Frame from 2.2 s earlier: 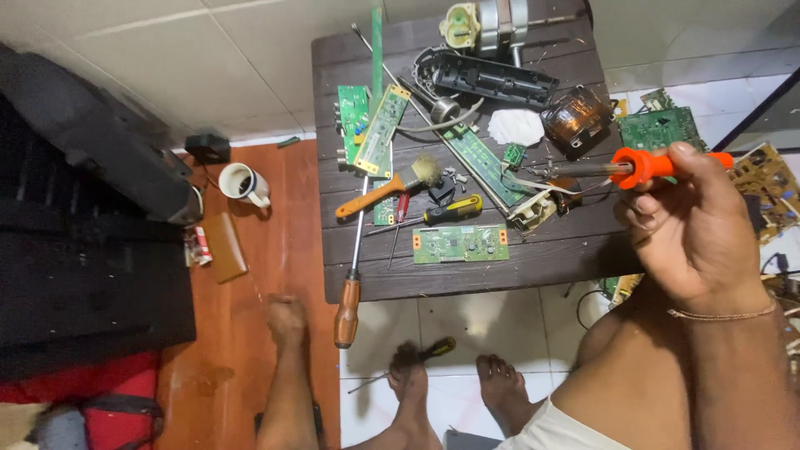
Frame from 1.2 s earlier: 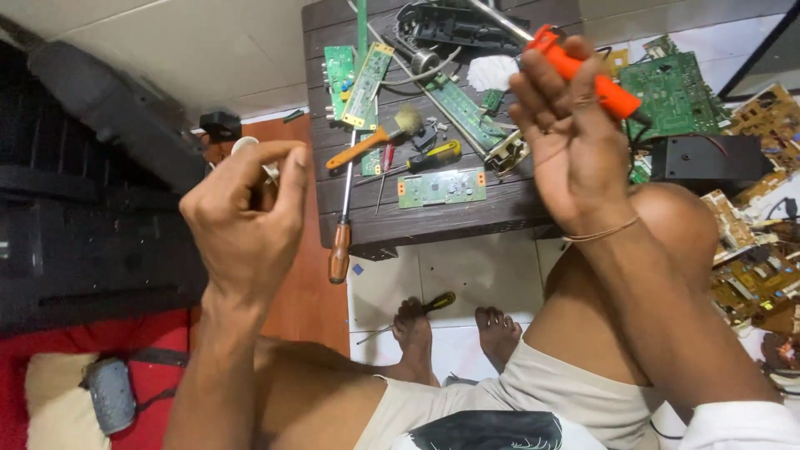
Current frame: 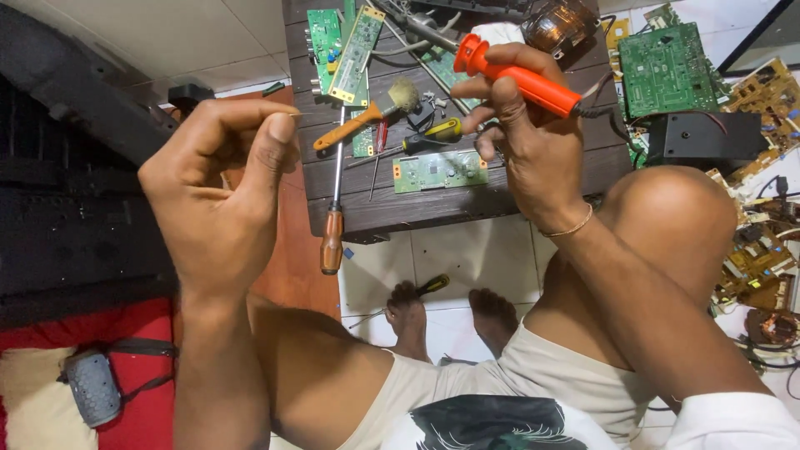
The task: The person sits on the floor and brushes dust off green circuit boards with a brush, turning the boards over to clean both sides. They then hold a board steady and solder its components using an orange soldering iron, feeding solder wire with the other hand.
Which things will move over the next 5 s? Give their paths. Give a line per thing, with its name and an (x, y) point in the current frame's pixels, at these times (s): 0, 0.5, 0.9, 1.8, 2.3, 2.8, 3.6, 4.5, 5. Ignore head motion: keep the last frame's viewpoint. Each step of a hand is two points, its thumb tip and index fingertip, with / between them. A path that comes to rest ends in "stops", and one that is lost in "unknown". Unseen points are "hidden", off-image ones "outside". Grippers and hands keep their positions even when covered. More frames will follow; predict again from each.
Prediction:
orange soldering iron: (488, 63) (500, 60) (518, 46) (544, 54) (522, 84) (532, 94) (490, 114) (504, 105) (499, 109)
thin solder wire: (295, 115) (324, 173) (348, 219) (319, 196) (331, 197) (330, 191) (344, 195) (347, 181) (343, 188)
left hand: (290, 124)/(286, 117) (325, 141)/(326, 131) (474, 239)/(463, 219) (369, 171)/(381, 186) (382, 168)/(389, 166) (374, 165)/(381, 166) (371, 162)/(384, 167) stops
right hand: (502, 86)/(494, 53) (514, 74)/(511, 45) (536, 60)/(533, 32) (582, 53)/(560, 36) (530, 82)/(533, 72) (539, 97)/(537, 79) (491, 122)/(494, 96) (506, 98)/(511, 86) (502, 104)/(507, 94)

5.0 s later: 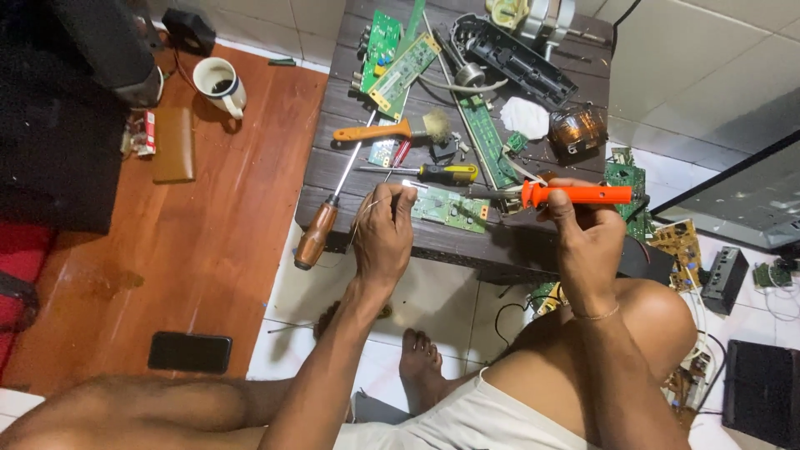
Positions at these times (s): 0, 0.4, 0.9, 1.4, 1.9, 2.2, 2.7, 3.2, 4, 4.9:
thin solder wire: (368, 206) (369, 201) (371, 200) (375, 200) stops

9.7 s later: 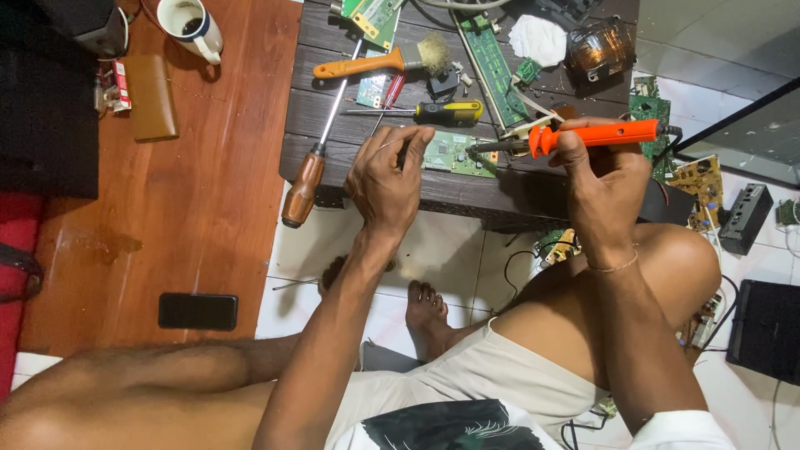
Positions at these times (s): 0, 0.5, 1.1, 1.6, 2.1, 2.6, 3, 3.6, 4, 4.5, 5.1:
thin solder wire: (384, 145) (385, 147) (386, 147) (389, 148) (394, 149) (398, 150) (400, 151) (403, 152) (406, 152) stops
left hand: (429, 130)/(423, 133) (428, 131)/(418, 130) (428, 131)/(420, 130) (429, 133)/(421, 132) (435, 136)/(427, 136) (439, 141)/(435, 135) (440, 141)/(435, 135) (441, 142)/(438, 138) (440, 142)/(434, 145) (447, 144)/(440, 143) (449, 146)/(442, 141)

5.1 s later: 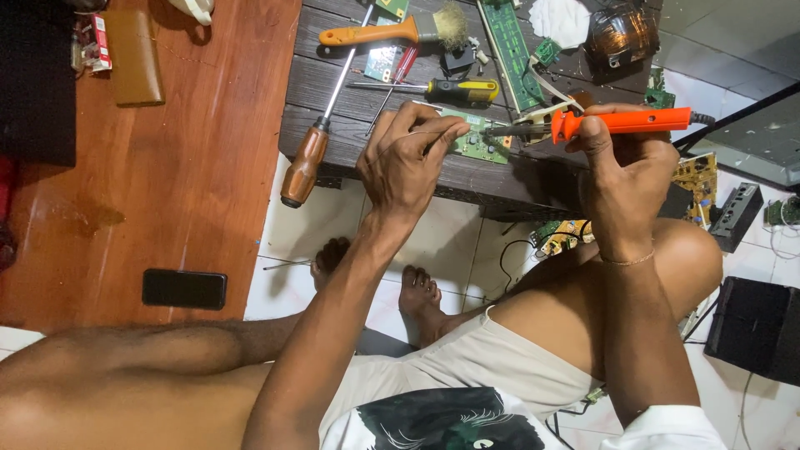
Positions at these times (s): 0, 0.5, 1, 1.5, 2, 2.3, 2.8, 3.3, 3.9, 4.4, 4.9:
orange soldering iron: (584, 125) (595, 120) (604, 115) (589, 118) (578, 124) (573, 129) (572, 131) (569, 134) (583, 130) (572, 136) (574, 136)
left hand: (464, 128)/(456, 122) (464, 123)/(453, 123) (456, 119)/(451, 120) (446, 119)/(448, 113) (439, 121)/(442, 116) (440, 120)/(440, 117) (440, 121)/(441, 120) stops
right hand: (584, 121)/(588, 117) (597, 113)/(597, 115) (619, 112)/(614, 109) (601, 110)/(599, 112) (578, 117)/(584, 115) (575, 126)/(585, 115) (573, 130)/(583, 118) (568, 135)/(583, 122) (586, 131)/(598, 119) (570, 136)/(588, 123) (575, 138)/(590, 126)

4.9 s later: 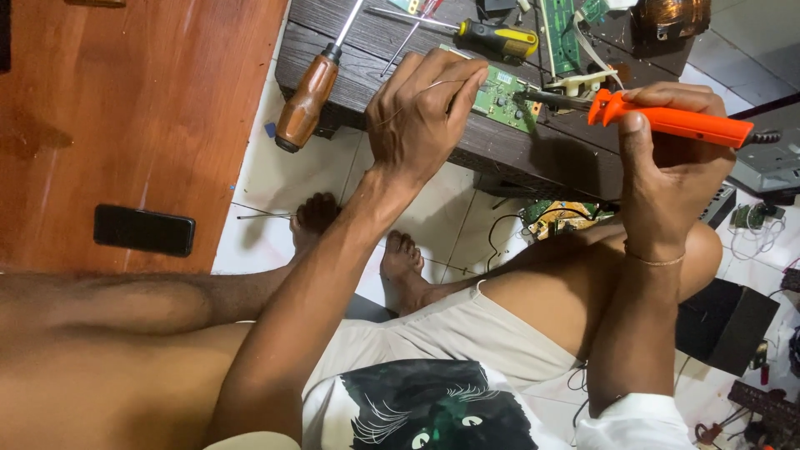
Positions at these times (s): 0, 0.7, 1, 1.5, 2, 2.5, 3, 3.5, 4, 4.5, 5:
orange soldering iron: (626, 112) (624, 115) (626, 117) (653, 112) (707, 110) (678, 114) (647, 111) (633, 110) (632, 112) stops
left hand: (477, 69)/(478, 70) (477, 70)/(478, 71) (476, 70)/(477, 69) (477, 73)/(480, 69) (491, 80)/(497, 65) (495, 88)/(505, 70) (499, 85)/(507, 68) (493, 83)/(502, 70) stops
right hand: (626, 115)/(649, 103) (624, 115)/(652, 103) (626, 118)/(653, 107) (655, 110)/(679, 99) (728, 116)/(736, 101) (683, 120)/(704, 107) (644, 118)/(673, 103) (632, 118)/(658, 100) (637, 118)/(656, 106) (635, 122)/(657, 107) (636, 114)/(648, 107)

